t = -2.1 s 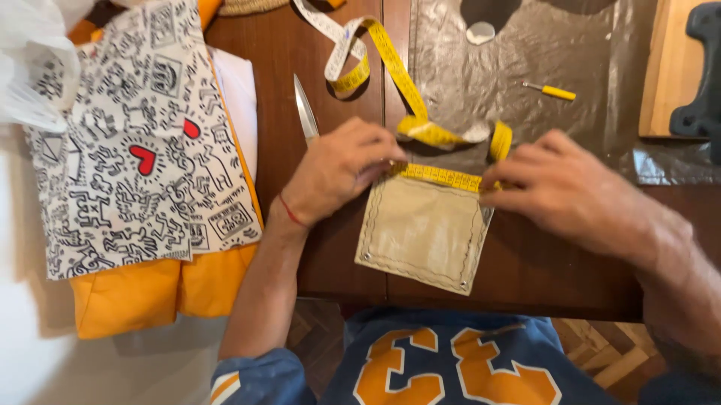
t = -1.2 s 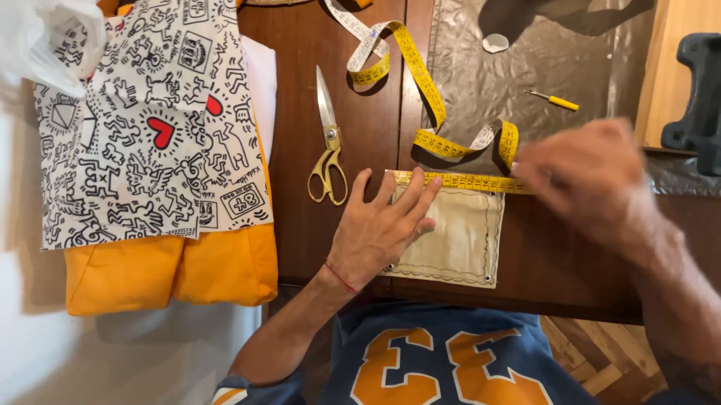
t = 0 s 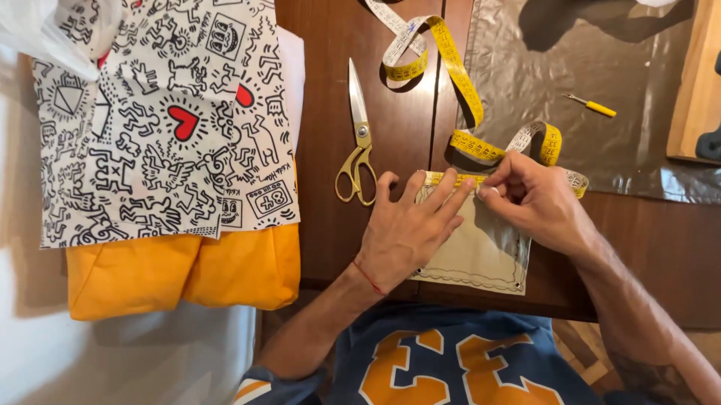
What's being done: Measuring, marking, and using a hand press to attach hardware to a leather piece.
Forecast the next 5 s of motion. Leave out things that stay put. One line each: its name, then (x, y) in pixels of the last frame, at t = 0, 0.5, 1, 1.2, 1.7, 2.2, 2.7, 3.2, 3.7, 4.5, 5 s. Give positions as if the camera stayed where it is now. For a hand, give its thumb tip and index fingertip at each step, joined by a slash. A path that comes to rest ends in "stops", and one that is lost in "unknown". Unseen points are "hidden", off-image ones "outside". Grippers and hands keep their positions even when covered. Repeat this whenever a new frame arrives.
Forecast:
beige square leather piece: (475, 239) (477, 239) (475, 241) (478, 240) (477, 236) (478, 243) (454, 234) (463, 236) (451, 251) stops
round white tailor's chalk: (488, 190) (487, 192) (485, 195) (489, 196) (492, 188) (538, 204) (565, 225) (576, 220) (584, 208) (564, 233) (519, 243)
left hand: (462, 218)/(471, 180) (464, 216)/(471, 177) (462, 216)/(471, 177) (463, 217)/(471, 178) (463, 219)/(471, 177) (459, 247)/(455, 219) (448, 283)/(432, 240) (462, 300)/(461, 260) (529, 241)/(516, 213) (545, 229)/(549, 219) (424, 213)/(406, 211)
right hand: (482, 192)/(497, 194) (481, 194)/(495, 194) (480, 197)/(494, 197) (485, 194)/(499, 195) (492, 184)/(506, 186) (533, 207)/(534, 197) (560, 224)/(559, 194) (568, 217)/(577, 214) (577, 203)/(580, 204) (561, 238)/(563, 228) (512, 244)/(519, 238)

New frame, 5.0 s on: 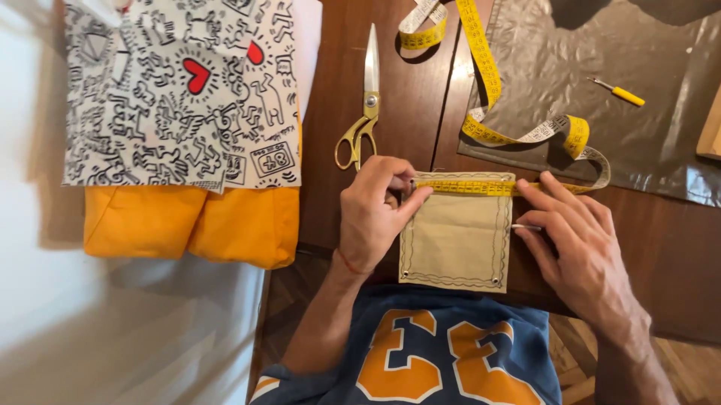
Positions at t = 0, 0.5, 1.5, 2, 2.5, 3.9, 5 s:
round white tailor's chalk: (524, 227) (513, 231) (503, 234) (508, 233) (508, 231) (509, 230) (528, 214)
left hand: (430, 188)/(411, 182) (420, 185)/(405, 178) (413, 181)/(399, 170) (419, 186)/(410, 169) (425, 190)/(415, 181) (495, 250)/(484, 189) (495, 255)/(481, 190)
right hand: (518, 229)/(526, 224) (510, 232)/(516, 230) (501, 237)/(506, 231) (505, 234)/(512, 229) (504, 234)/(511, 230) (507, 232)/(513, 227) (526, 220)/(534, 210)

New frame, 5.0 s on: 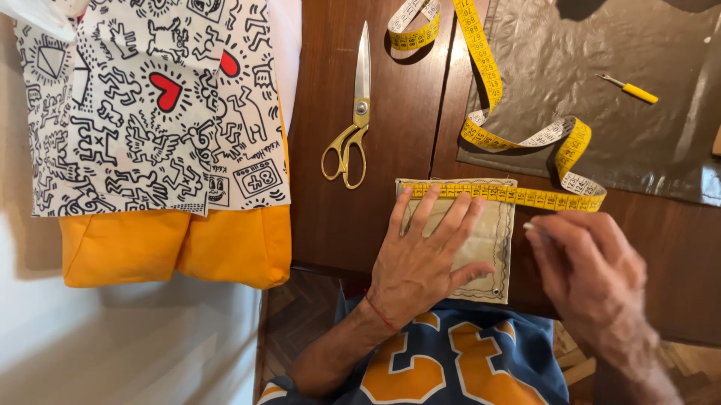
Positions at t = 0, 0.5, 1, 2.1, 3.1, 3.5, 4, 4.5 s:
round white tailor's chalk: (530, 226) (467, 176) (472, 182) (474, 192) (470, 185) (473, 185) (563, 171) (476, 263)
left hand: (496, 269)/(479, 201) (491, 257)/(471, 216) (484, 250)/(473, 218) (452, 227)/(453, 212) (460, 241)/(464, 213) (461, 243)/(461, 216) (460, 245)/(464, 216) (431, 208)/(448, 195)
right hand: (528, 232)/(536, 221) (471, 182)/(466, 170) (470, 187)/(475, 182) (468, 193)/(476, 192) (468, 185)/(478, 187) (467, 185)/(479, 187) (558, 172)/(580, 159) (481, 267)/(472, 245)

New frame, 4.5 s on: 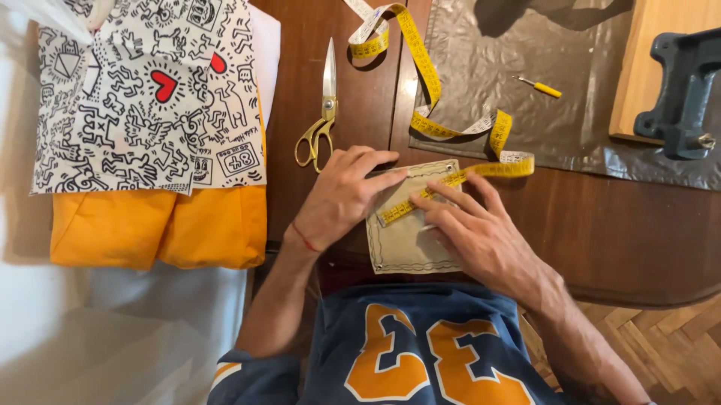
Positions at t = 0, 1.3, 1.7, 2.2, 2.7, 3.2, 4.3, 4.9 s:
beige square leather piece: (415, 219) (433, 223) (433, 223) (433, 223) (433, 223) (436, 221) (445, 224) (448, 225)
round white tailor's chalk: (429, 227) (470, 210) (458, 205) (489, 212) (490, 209) (499, 198) (440, 171) (440, 176)
left hand: (390, 183)/(404, 172) (441, 212)/(446, 197) (424, 199)/(427, 196) (391, 191)/(393, 194) (394, 190)/(400, 188) (436, 226)/(416, 181) (440, 220)/(424, 178) (437, 235)/(427, 192)
right hand: (434, 231)/(425, 212) (469, 205)/(473, 207) (455, 207)/(464, 210) (485, 218)/(497, 213) (483, 212)/(498, 211) (495, 205)/(507, 192) (435, 172)/(443, 170) (436, 177)/(444, 175)

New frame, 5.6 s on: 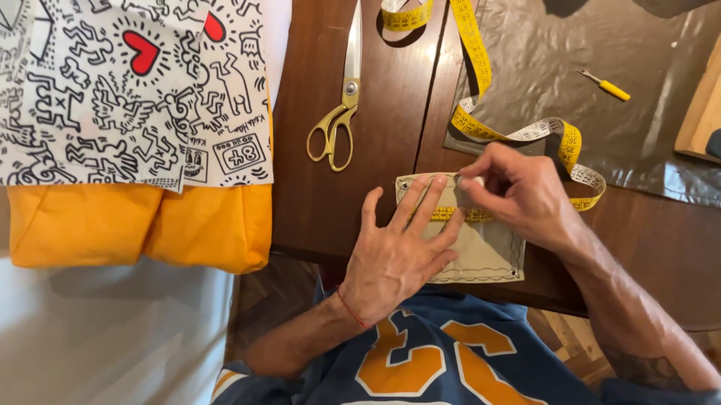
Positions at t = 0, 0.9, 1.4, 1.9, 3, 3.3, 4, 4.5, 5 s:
beige square leather piece: (463, 231) (454, 215) (444, 226) (452, 234) (467, 237) stops
yellow measuring tape: (467, 124) (469, 123) (512, 126) stops
round white tailor's chalk: (471, 182) (493, 192) (606, 225) (542, 218) hidden hidden hidden hidden hidden
left hand: (459, 248)/(460, 208) (459, 254)/(454, 198) (446, 276)/(405, 232) (464, 264)/(470, 244) (469, 265)/(460, 209) (462, 254)/(462, 200) (452, 252)/(466, 202) (466, 246)/(480, 199) (470, 247)/(481, 197)
right hand: (465, 181)/(472, 179) (509, 202)/(500, 184) (598, 220)/(600, 213) (532, 226)/(534, 212) (495, 232)/(491, 217) (498, 250)/(498, 237) (496, 245)/(497, 240) (507, 251)/(509, 239) (520, 180)/(516, 168)

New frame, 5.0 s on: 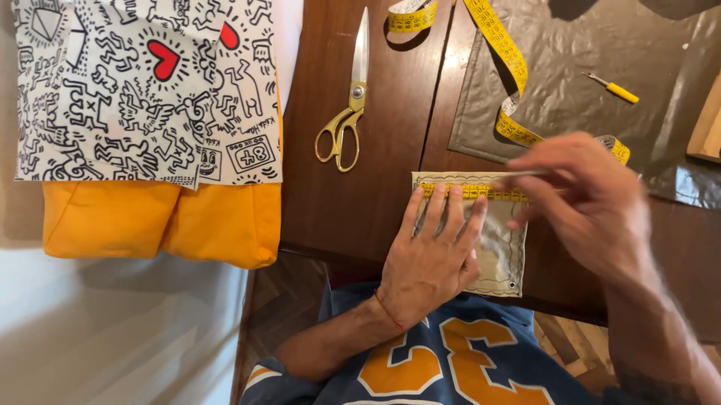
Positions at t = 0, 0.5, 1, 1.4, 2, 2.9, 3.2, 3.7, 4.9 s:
yellow measuring tape: (511, 128) (511, 126) (511, 124) (510, 125) (509, 124) (502, 123) (509, 134) (517, 138) (414, 10)
round white tailor's chalk: hidden (487, 175) (483, 176) (484, 180) (481, 172) (502, 157) (630, 118) (664, 144) (618, 14)
left hand: (473, 248)/(483, 198) (469, 248)/(478, 205) (472, 247)/(477, 208) (475, 246)/(474, 203) (469, 246)/(475, 204) (473, 250)/(473, 204) (466, 227)/(468, 205) (456, 167)/(465, 153) (430, 209)/(423, 166)
right hand: (521, 180)/(516, 169) (482, 174)/(485, 168) (478, 177)/(491, 178) (478, 181)/(495, 184) (479, 171)/(496, 176) (501, 160)/(513, 147) (625, 119)/(632, 112) (672, 146)/(664, 141) (613, 99)/(634, 99)

